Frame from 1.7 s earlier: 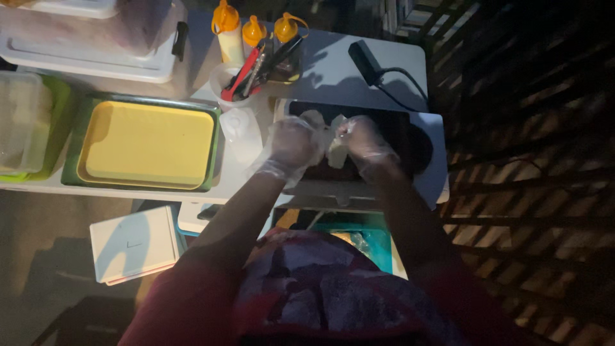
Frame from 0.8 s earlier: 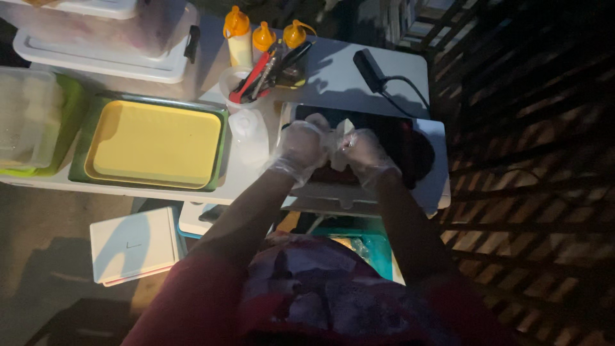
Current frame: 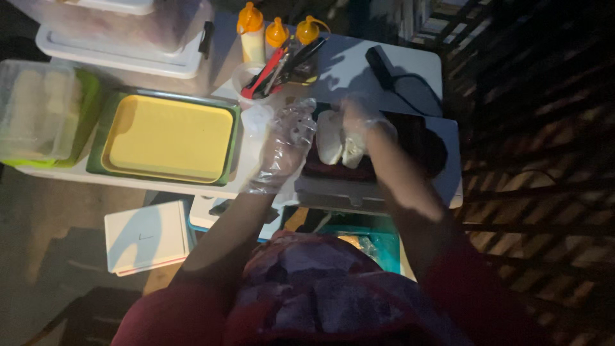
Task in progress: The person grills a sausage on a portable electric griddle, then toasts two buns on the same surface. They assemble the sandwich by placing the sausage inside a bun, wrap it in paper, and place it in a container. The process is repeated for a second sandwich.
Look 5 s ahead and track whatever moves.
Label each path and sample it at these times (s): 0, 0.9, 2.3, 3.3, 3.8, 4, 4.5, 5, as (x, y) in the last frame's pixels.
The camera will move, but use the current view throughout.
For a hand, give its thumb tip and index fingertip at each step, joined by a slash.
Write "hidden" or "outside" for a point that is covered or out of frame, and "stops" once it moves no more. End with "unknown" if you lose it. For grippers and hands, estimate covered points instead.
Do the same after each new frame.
split toasted bun: (339, 139) (346, 130) (357, 140) (369, 146) (239, 172) (228, 146) stops
left hand: (312, 131)/(311, 111) (344, 151)/(346, 152) (349, 143)/(341, 148) (312, 170)/(316, 157) (158, 170)/(156, 150) (103, 140)/(101, 118) outside outside
right hand: (337, 114)/(337, 106) (373, 135)/(372, 128) (355, 145)/(358, 147) (353, 145)/(368, 134) (271, 167)/(282, 149) (222, 155)/(235, 139) (200, 106)/(219, 87) outside

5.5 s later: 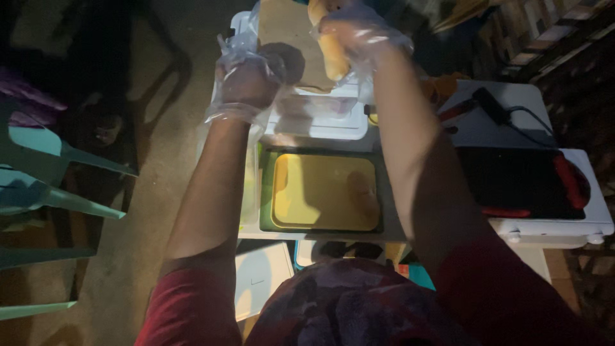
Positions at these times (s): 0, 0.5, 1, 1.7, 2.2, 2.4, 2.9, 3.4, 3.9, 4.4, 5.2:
long golden bun: (329, 38) (366, 49) (362, 47) (316, 41) (222, 103) (223, 162) (234, 168) (226, 161) (213, 165) (186, 172) (186, 172)
brown paper sheet: (293, 43) (293, 43) (293, 43) (293, 43) (293, 43) (290, 46) (292, 47) (298, 43) (304, 6) (355, 135) (402, 241)
left hand: (276, 57)/(262, 75) (316, 91)/(295, 66) (311, 86)/(310, 77) (292, 29)/(295, 2) (226, 106)/(228, 96) (232, 144)/(218, 136) (252, 163)/(229, 148) (239, 157)/(217, 149) (227, 143)/(175, 121) (307, 118)/(301, 104) (325, 178)/(330, 163)
right hand: (319, 30)/(325, 18) (371, 47)/(358, 16) (358, 49)/(356, 15) (321, 41)/(320, 2) (323, 70)/(312, 44) (335, 94)/(319, 74) (334, 95)/(327, 79) (340, 76)/(333, 67) outside (436, 86)/(435, 64) (347, 180)/(345, 169)

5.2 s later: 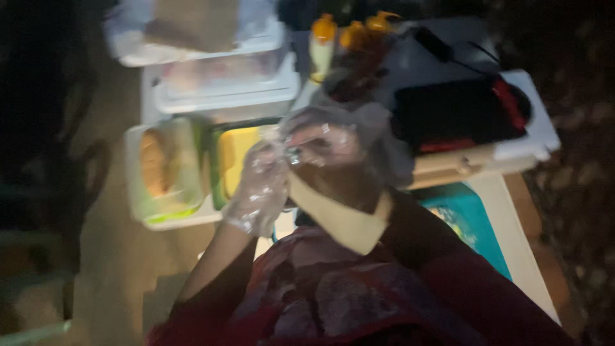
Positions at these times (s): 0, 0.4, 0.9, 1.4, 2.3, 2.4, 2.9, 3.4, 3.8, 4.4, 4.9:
brown paper sheet: (338, 207) (328, 216) (346, 204) (302, 234) (325, 285) (326, 285) (327, 279) (308, 292) (319, 274) (312, 277) (312, 278)
left hand: (277, 160)/(281, 144) (305, 154)/(305, 148) (231, 182)/(231, 167) (321, 200)/(317, 181) (330, 228)/(323, 221) (331, 226)/(327, 222) (331, 218)/(323, 215) (311, 224)/(309, 222) (317, 217)/(320, 218) (315, 216)/(315, 214) (321, 223)/(320, 216)
right hand: (290, 156)/(286, 145) (323, 162)/(319, 141) (338, 141)/(346, 128) (332, 164)/(338, 151) (349, 234)/(343, 210) (342, 224)/(347, 214) (333, 223)/(328, 214) (322, 225)/(319, 220) (351, 205)/(347, 186) (321, 199)/(321, 191) (312, 223)/(317, 215)

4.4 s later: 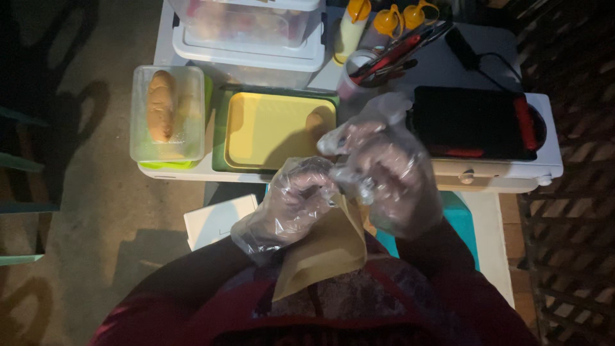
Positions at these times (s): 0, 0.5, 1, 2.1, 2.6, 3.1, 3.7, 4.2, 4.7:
split toasted bun: (318, 126) (318, 126) (318, 126) (354, 124) (335, 126) (306, 126) (291, 121) (308, 122) (388, 122)
brown paper sheet: (324, 250) (322, 250) (302, 185) (267, 146) (285, 130) (278, 132) (279, 137) (291, 136) (377, 126)
metal tongs: (421, 43) (421, 43) (421, 43) (421, 43) (421, 43) (421, 43) (421, 43) (421, 43) (438, 55)
left hand: (333, 192)/(334, 190) (338, 199)/(339, 192) (265, 190)/(262, 173) (273, 133)/(283, 127) (218, 101)/(212, 87) (232, 109)/(237, 76) (245, 150)/(226, 117) (246, 157)/(242, 125) (303, 171)/(284, 134)
right hand: (347, 174)/(352, 164) (334, 195)/(343, 187) (419, 153)/(441, 148) (345, 143)/(357, 124) (325, 153)/(340, 120) (304, 148)/(318, 111) (292, 151)/(305, 113) (304, 129)/(312, 100) (436, 54)/(440, 43)

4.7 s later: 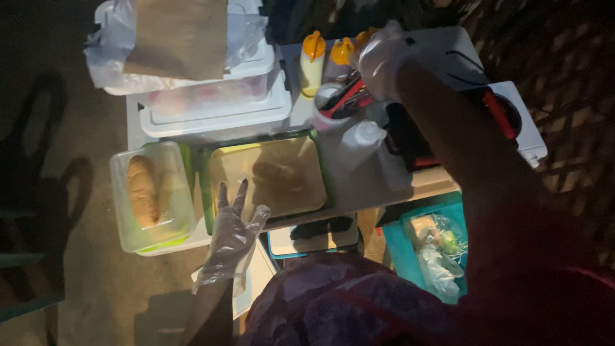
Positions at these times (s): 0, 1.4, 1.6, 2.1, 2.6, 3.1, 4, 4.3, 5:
red sausage: (429, 161) (429, 161) (429, 161) (379, 144) (400, 131) (403, 129) (416, 123) (423, 123) (423, 123)
red sausage: (500, 115) (500, 115) (500, 115) (500, 115) (500, 115) (500, 115) (500, 115) (450, 115) (439, 112)
metal tongs: (363, 82) (441, 159) (439, 156) (424, 144) (426, 176) (419, 170) (433, 159) (459, 157) (462, 161)
left hand: (268, 212)/(243, 180) (315, 173)/(301, 142) (325, 173)/(316, 138) (313, 177)/(302, 152) (309, 182)/(297, 156) (310, 181)/(304, 149) stops
right hand: (370, 76)/(373, 65) (469, 171)/(462, 147) (456, 161)/(453, 154) (468, 157)/(469, 148) (439, 223)/(432, 193) (412, 220)/(413, 193) (437, 184)/(445, 169) (462, 178)/(460, 162) (465, 187)/(456, 188)

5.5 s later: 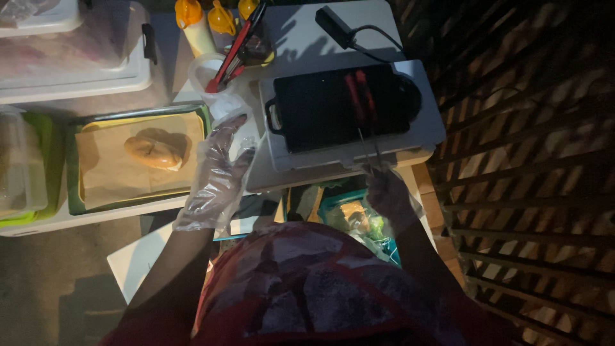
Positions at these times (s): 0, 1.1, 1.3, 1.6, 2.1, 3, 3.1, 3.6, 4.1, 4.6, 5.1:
split toasted bun: (154, 153) (154, 153) (154, 153) (154, 153) (154, 153) (154, 153) (154, 153) (180, 144) (184, 139) (171, 138) (259, 143)
red sausage: (354, 97) (350, 99) (348, 99) (356, 97) (365, 107) stops
red sausage: (365, 94) (369, 94) (369, 94) (370, 93) (381, 98) (407, 105) stops
metal tongs: (370, 143) (369, 142) (371, 142) (382, 141) (406, 144) (334, 94) (326, 88) (287, 60) (277, 65) hidden hidden
left hand: (250, 153)/(245, 119) (252, 155)/(247, 119) (251, 154)/(247, 118) (254, 154)/(247, 120) (238, 155)/(229, 121) (120, 174)/(90, 146) (122, 175)/(98, 150) (207, 156)/(213, 156) (206, 139)/(205, 142) (203, 148)/(204, 137) (268, 148)/(278, 131)
right hand: (384, 165)/(366, 170) (375, 169)/(372, 159) (381, 168)/(385, 162) (386, 164)/(394, 155) (407, 172)/(410, 163) (294, 95)/(296, 76) (296, 58)/(300, 42) (300, 44)/(305, 31) (289, 43)/(290, 18) (205, 152)/(212, 128) (274, 161)/(274, 141)

